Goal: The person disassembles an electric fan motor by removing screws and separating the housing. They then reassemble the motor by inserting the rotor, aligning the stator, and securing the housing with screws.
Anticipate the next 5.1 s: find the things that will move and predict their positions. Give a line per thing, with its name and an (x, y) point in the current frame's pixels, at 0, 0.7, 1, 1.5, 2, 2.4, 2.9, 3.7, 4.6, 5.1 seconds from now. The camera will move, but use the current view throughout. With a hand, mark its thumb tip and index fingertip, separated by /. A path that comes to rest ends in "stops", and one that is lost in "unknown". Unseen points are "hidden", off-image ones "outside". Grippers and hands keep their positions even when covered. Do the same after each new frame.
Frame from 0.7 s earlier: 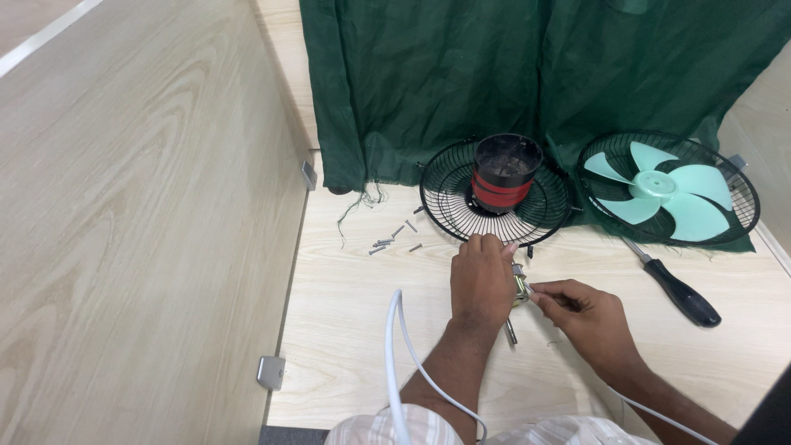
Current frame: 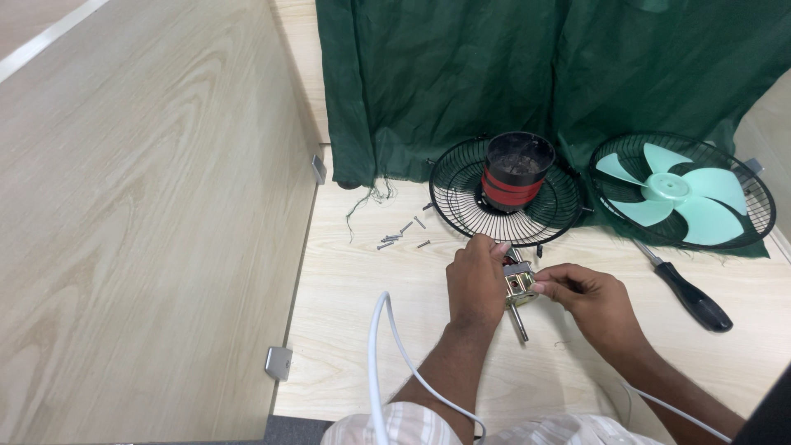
left hand: (505, 243)/(493, 255) (512, 249)/(501, 259) (514, 253)/(505, 263) (537, 257)/(535, 257) (549, 266)/(538, 247) (544, 291)/(513, 241) (531, 297)/(507, 255) (533, 299)/(514, 262) stops
right hand: (541, 289)/(536, 280) (541, 286)/(538, 257) (538, 287)/(535, 268) (555, 258)/(542, 264) (559, 261)/(548, 268) (550, 268)/(539, 276) (539, 265)/(537, 277) (534, 261)/(535, 262) (535, 266)/(538, 267) (534, 262)/(539, 276)

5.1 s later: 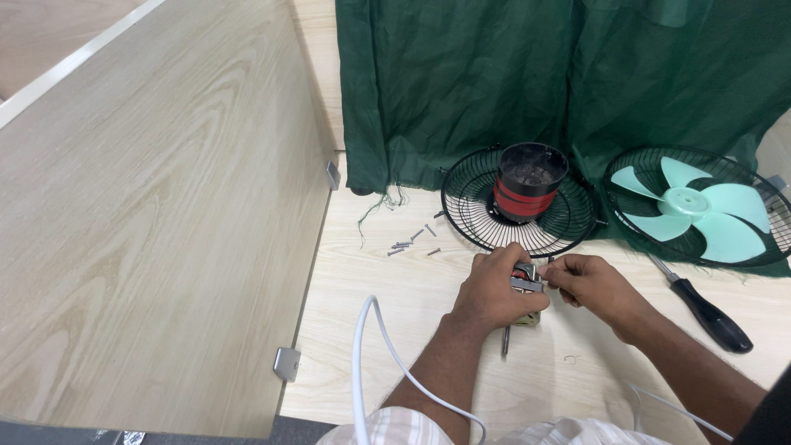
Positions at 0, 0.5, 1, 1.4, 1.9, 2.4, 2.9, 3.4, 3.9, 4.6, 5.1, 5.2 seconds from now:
small metal nut: (541, 274) hidden hidden hidden hidden hidden (547, 327) (547, 327) (547, 310) (547, 288) (546, 289) (532, 337)
left hand: (542, 307)/(527, 268) (541, 307)/(526, 269) (540, 306)/(526, 267) (539, 308)/(526, 270) (540, 308)/(527, 269) (537, 310)/(531, 270) (533, 316)/(534, 274) (521, 316)/(530, 258) (529, 328)/(490, 266) (523, 310)/(520, 258) (520, 323)/(521, 258) (520, 324)/(520, 260)
right hand: (544, 272)/(548, 287) (540, 271)/(546, 288) (539, 272)/(547, 286) (537, 274)/(550, 285) (544, 275)/(556, 286) (545, 285)/(550, 289) (570, 283)/(561, 290) (521, 369)/(523, 346) (503, 362)/(505, 352) (556, 295)/(549, 290) stops

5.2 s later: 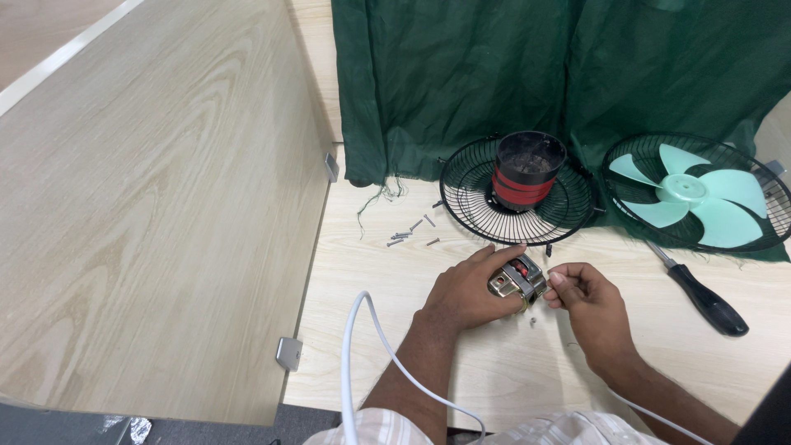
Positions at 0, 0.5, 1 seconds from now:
left hand: (520, 309)/(520, 246) (525, 305)/(521, 249) (511, 284)/(504, 242)
right hand: (554, 277)/(548, 275) (490, 430)/(455, 399) (478, 429)/(449, 389)

